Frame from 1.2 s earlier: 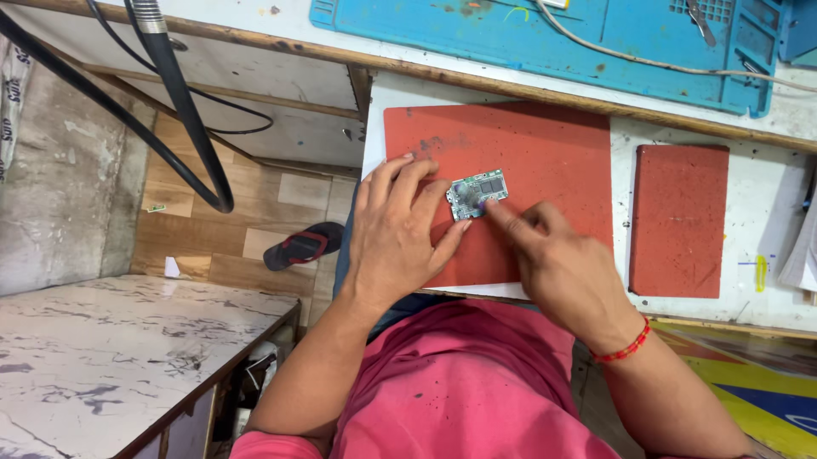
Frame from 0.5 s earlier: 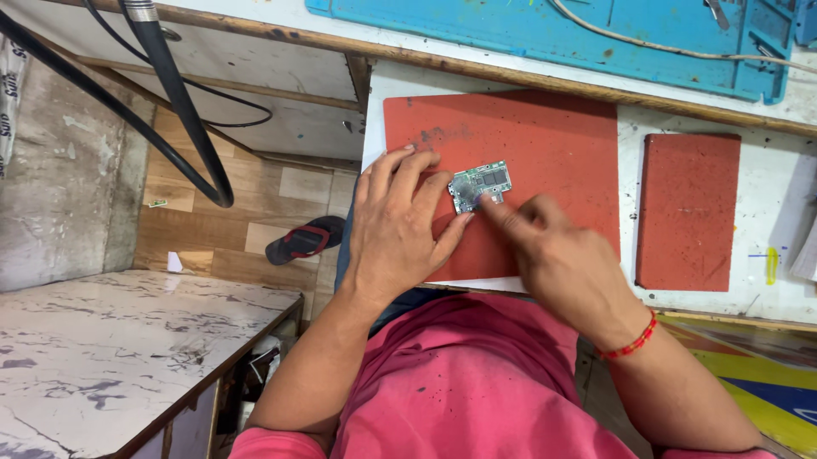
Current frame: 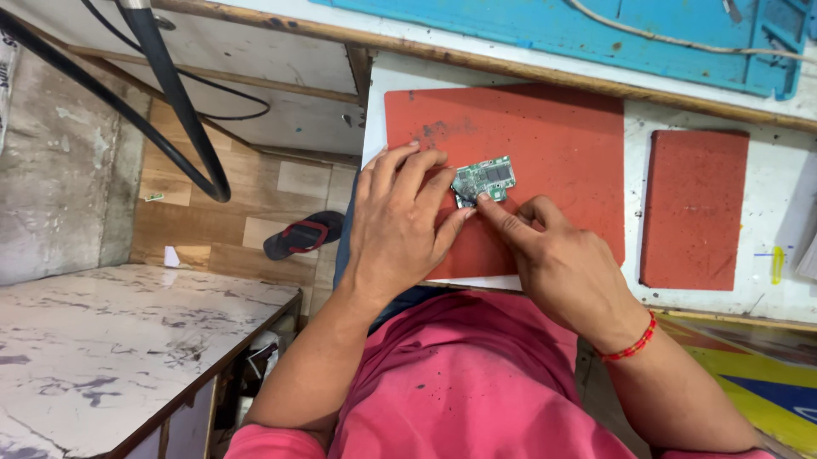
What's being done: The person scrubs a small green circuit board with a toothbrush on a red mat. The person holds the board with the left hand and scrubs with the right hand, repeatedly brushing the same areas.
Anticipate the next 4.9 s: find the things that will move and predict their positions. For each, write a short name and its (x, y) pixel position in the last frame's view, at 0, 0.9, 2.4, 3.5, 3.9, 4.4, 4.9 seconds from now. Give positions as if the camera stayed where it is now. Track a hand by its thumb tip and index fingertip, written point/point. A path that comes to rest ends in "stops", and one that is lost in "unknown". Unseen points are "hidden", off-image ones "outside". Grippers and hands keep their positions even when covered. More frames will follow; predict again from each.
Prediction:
toothbrush: (481, 200) (498, 181) (487, 204) (502, 181) (500, 183) (503, 170) (512, 164)
right hand: (515, 231)/(482, 193) (527, 232)/(500, 185) (526, 240)/(490, 199) (538, 217)/(510, 180) (536, 225)/(507, 179) (535, 219)/(506, 175) (543, 211)/(516, 166)

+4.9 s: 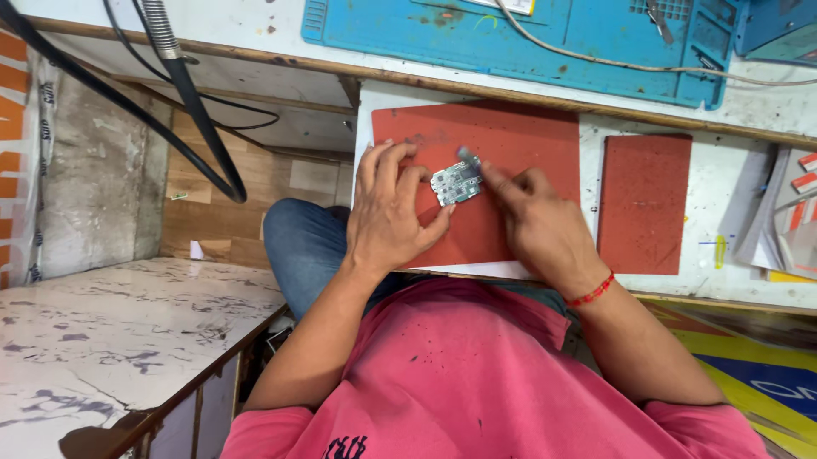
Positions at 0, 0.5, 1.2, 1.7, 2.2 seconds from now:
toothbrush: (481, 167) (488, 172) (461, 201) (486, 169) (464, 188)
right hand: (509, 207)/(484, 169) (513, 214)/(494, 174) (496, 232)/(467, 196) (517, 213)/(494, 173) (507, 235)/(483, 203)

